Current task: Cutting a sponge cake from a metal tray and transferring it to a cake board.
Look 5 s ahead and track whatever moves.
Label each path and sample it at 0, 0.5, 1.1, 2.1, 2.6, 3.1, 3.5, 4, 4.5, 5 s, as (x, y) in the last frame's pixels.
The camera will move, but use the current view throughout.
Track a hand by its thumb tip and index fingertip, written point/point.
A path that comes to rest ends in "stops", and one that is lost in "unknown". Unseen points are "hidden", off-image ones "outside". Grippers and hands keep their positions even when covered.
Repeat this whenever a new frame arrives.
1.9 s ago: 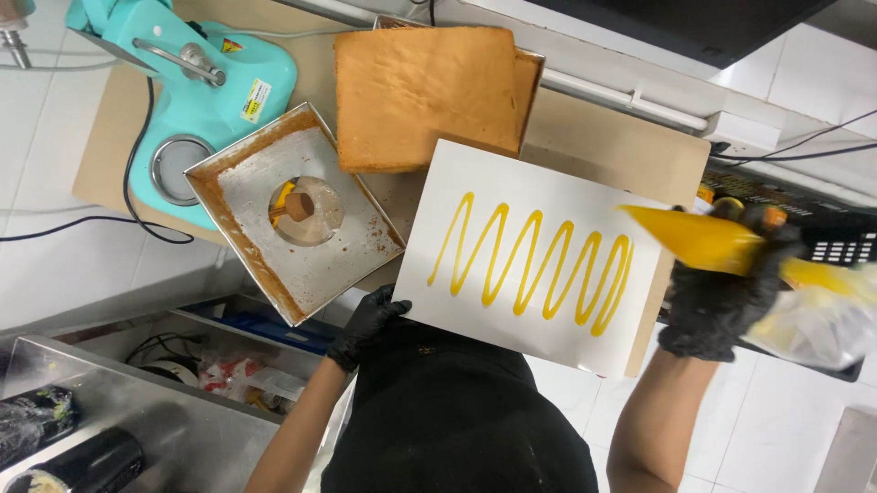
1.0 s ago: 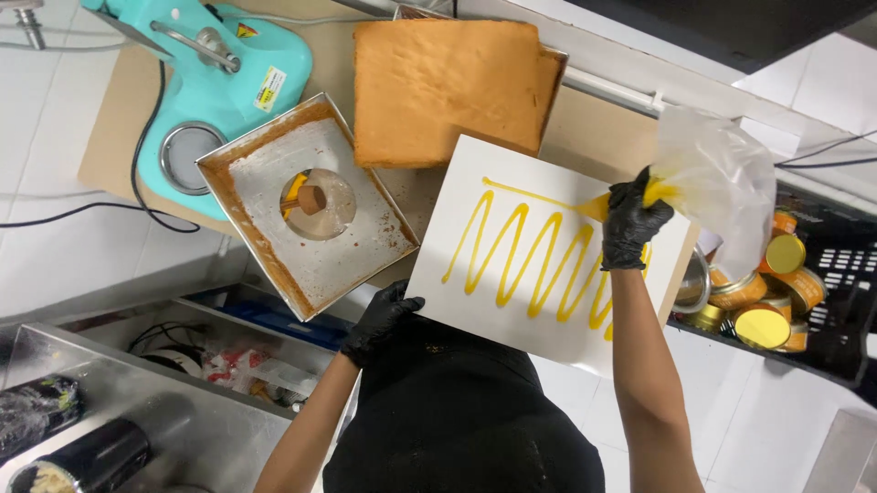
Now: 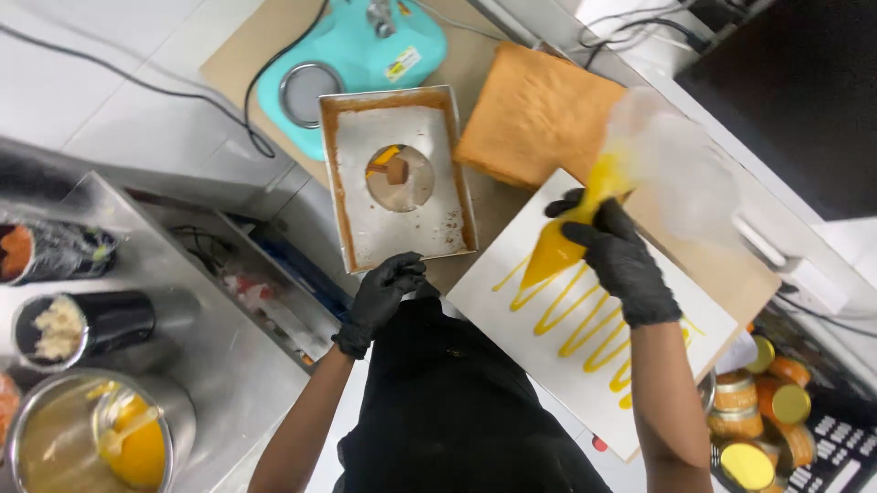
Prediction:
piping bag with yellow filling: (610, 185) (385, 160) (368, 163) stops
sponge cake on flat metal base: (540, 120) (540, 120) (540, 120) (537, 118) (604, 47) (689, 284) (620, 325) (600, 308) stops
left hand: (412, 283)/(418, 261) (346, 307)/(350, 292) (428, 157)/(434, 147) (479, 76)/(468, 99) (459, 20)/(475, 10) (547, 168)/(575, 145) (511, 261)/(542, 200) (519, 276)/(533, 205) (522, 283)/(530, 212) (520, 281)/(529, 204)
right hand: (569, 230)/(570, 204) (376, 178)/(391, 154) (479, 170)/(479, 160) (634, 118)/(605, 142) (758, 90)/(735, 68) (851, 405)/(849, 364) (689, 441)/(747, 431) (655, 417)/(703, 397) (647, 410)/(691, 395) (641, 404)/(681, 395)

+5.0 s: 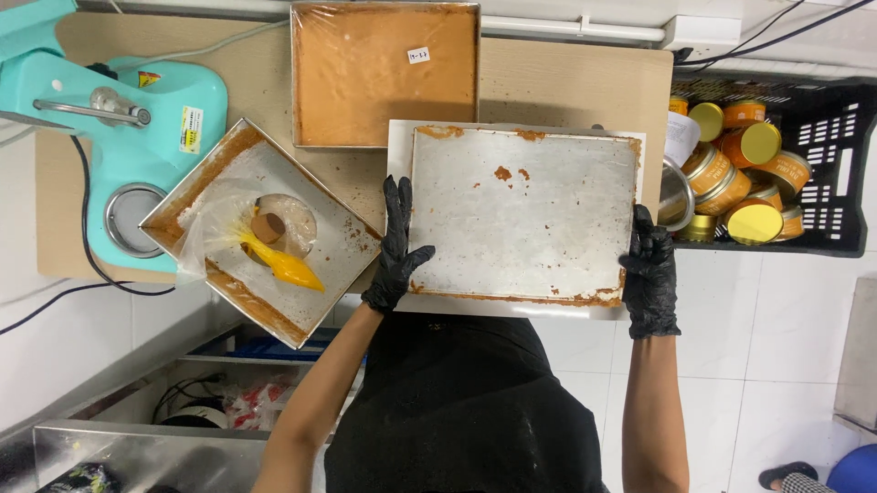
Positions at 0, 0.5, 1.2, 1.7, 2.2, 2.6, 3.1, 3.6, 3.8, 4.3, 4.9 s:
white rectangular cake board: (514, 219) (514, 219) (514, 219) (509, 211) (506, 212) (506, 213) (505, 209) (506, 210) (507, 209) (516, 201) (514, 196)
sponge cake on flat metal base: (523, 215) (523, 211) (523, 204) (516, 203) (512, 204) (511, 205) (510, 205) (508, 210) (507, 211) (516, 205) (513, 199)
left hand: (436, 252)/(390, 180) (436, 250)/(387, 180) (434, 235)/(390, 170) (414, 193)/(393, 154) (406, 187)/(401, 158) (404, 190)/(400, 159) (402, 190)/(399, 161) (400, 190)/(397, 163) (402, 189)/(397, 163) (415, 186)/(408, 159) (397, 177)/(383, 148)
right hand: (624, 258)/(650, 230) (622, 255)/(648, 227) (619, 255)/(641, 231) (626, 202)/(640, 178) (614, 206)/(641, 178) (610, 213)/(633, 181) (608, 210)/(623, 184) (605, 214)/(623, 186) (607, 214)/(622, 189) (620, 208)/(641, 181) (619, 193)/(636, 168)

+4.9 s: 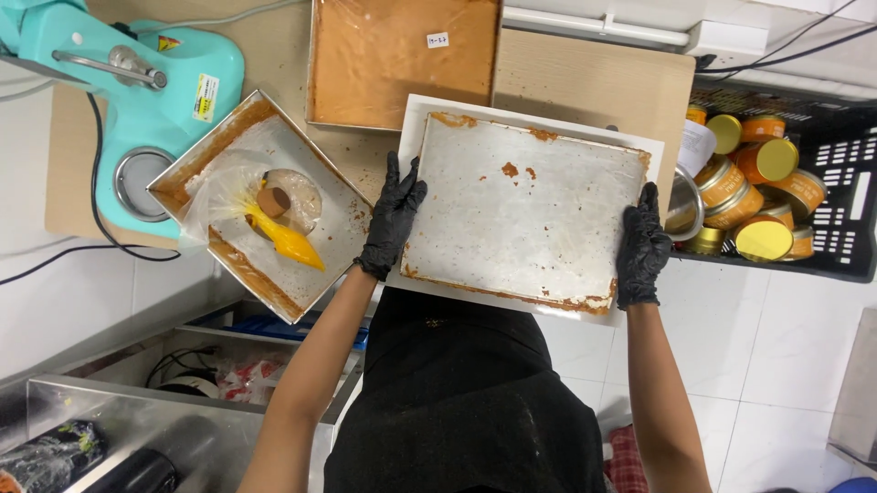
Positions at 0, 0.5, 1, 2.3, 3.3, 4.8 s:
left hand: (407, 183)/(396, 153) (419, 188)/(397, 153) (419, 187)/(401, 155) (520, 198)/(518, 140) (406, 203)/(369, 165) (452, 232)/(424, 169)
right hand: (630, 214)/(649, 189) (634, 208)/(652, 183) (633, 208)/(654, 184) (534, 197)/(560, 156) (633, 262)/(656, 238) (597, 268)/(641, 240)

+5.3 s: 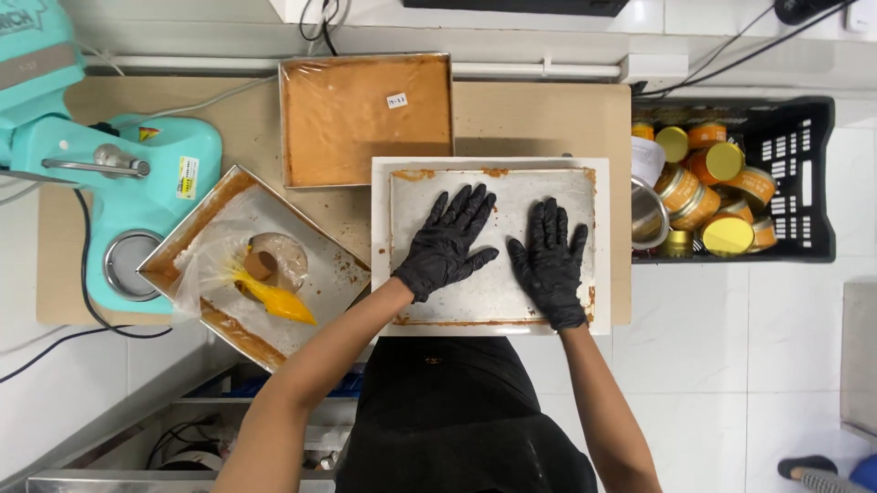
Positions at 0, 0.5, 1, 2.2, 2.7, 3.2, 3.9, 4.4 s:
white rectangular cake board: (491, 246) (494, 242) (484, 225) stops
sponge cake on flat metal base: (493, 246) (495, 242) (479, 222) (470, 212) stops
long knife with red handle: (585, 201) (602, 240) (617, 274) (552, 315) (552, 309) (554, 308) (559, 281) (549, 308)
left hand: (494, 253)/(489, 196) (495, 251)/(488, 199) (490, 275)/(494, 220) (494, 321)/(517, 248) (495, 319)/(515, 246) (488, 320)/(515, 254) (519, 310)/(536, 243) (524, 303)/(538, 238)
right hand: (520, 240)/(550, 204) (588, 312)/(606, 297) (588, 340)/(596, 321) (544, 380)/(544, 359) (544, 371)/(543, 351) (549, 369)/(548, 349) (555, 347)/(552, 326) (544, 368)/(543, 346)

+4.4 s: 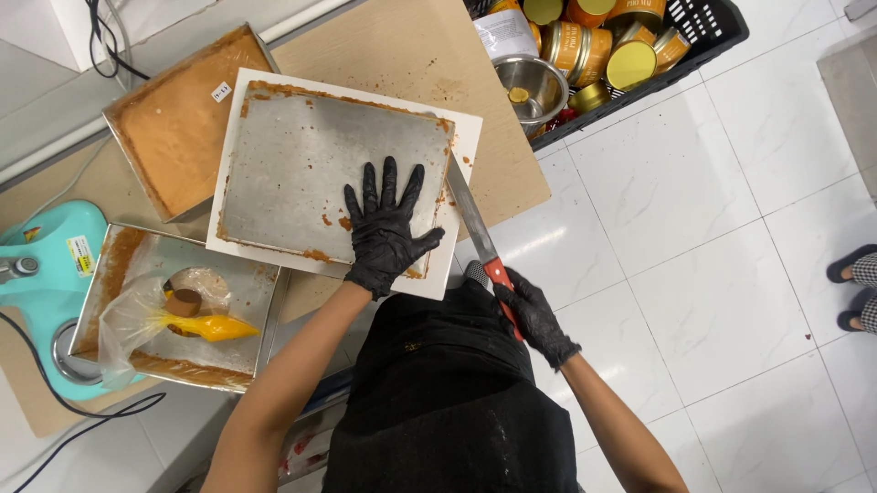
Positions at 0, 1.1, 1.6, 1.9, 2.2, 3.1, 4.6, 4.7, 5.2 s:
white rectangular cake board: (343, 182) (329, 191) (324, 193) (322, 192) (323, 193) (328, 202) (338, 216) stops
sponge cake on flat metal base: (336, 178) (320, 186) (319, 190) (315, 191) (316, 193) (318, 199) (331, 213) stops
long knife with red handle: (476, 230) (455, 225) (463, 239) (474, 268) (477, 274) (475, 261) (448, 234) (450, 239) (456, 274)
left hand: (441, 236)/(416, 168) (403, 267)/(395, 184) (384, 274)/(390, 202) (389, 273)/(389, 199) (396, 266)/(388, 192) (414, 224)/(379, 165) (372, 326)/(395, 256) (375, 326)/(397, 255) (388, 324)/(402, 251)
right hand: (497, 288)/(494, 268) (479, 269)/(469, 256) (495, 286)/(487, 262) (510, 322)/(502, 293) (513, 325)/(502, 300) (501, 302)/(497, 274) (466, 273)/(462, 248) (469, 279)/(466, 252) (480, 319)/(477, 288)

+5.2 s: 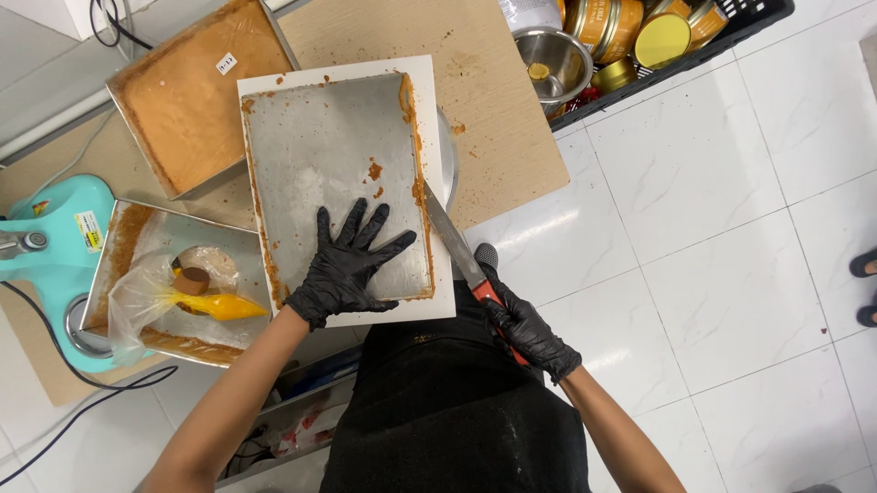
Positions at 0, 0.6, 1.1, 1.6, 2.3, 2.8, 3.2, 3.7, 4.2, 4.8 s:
white rectangular cake board: (345, 192) (347, 187) (344, 181) (350, 185) (362, 186) (366, 185) (377, 182) (382, 179) (383, 184) (384, 171)
sponge cake on flat metal base: (337, 190) (338, 185) (339, 178) (339, 181) (354, 186) (357, 185) (366, 183) (372, 180) (373, 183) (375, 170)
long knife with red handle: (465, 260) (484, 300) (502, 308) (519, 278) (534, 264) (509, 260) (502, 261) (504, 285) (510, 317) (538, 302)
round grey cake turntable: (447, 157) (442, 147) (434, 131) (425, 116) (415, 103) (397, 91) (388, 81) (381, 73) (373, 73) (355, 72)
left hand: (394, 310)/(409, 236) (410, 305)/(414, 226) (424, 289)/(417, 208) (389, 325)/(406, 232) (365, 322)/(409, 248) (393, 318)/(422, 231) (421, 308)/(434, 216) (435, 295)/(444, 200) (460, 291)/(448, 193) (445, 286)/(446, 195)
right hand: (488, 307)/(486, 275) (513, 346)/(506, 314) (534, 349)/(523, 319) (551, 307)/(536, 285) (557, 287)/(545, 287) (528, 292)/(516, 288) (519, 301)/(511, 291) (521, 330)/(514, 312) (532, 363)/(522, 354) (567, 336)/(554, 332)

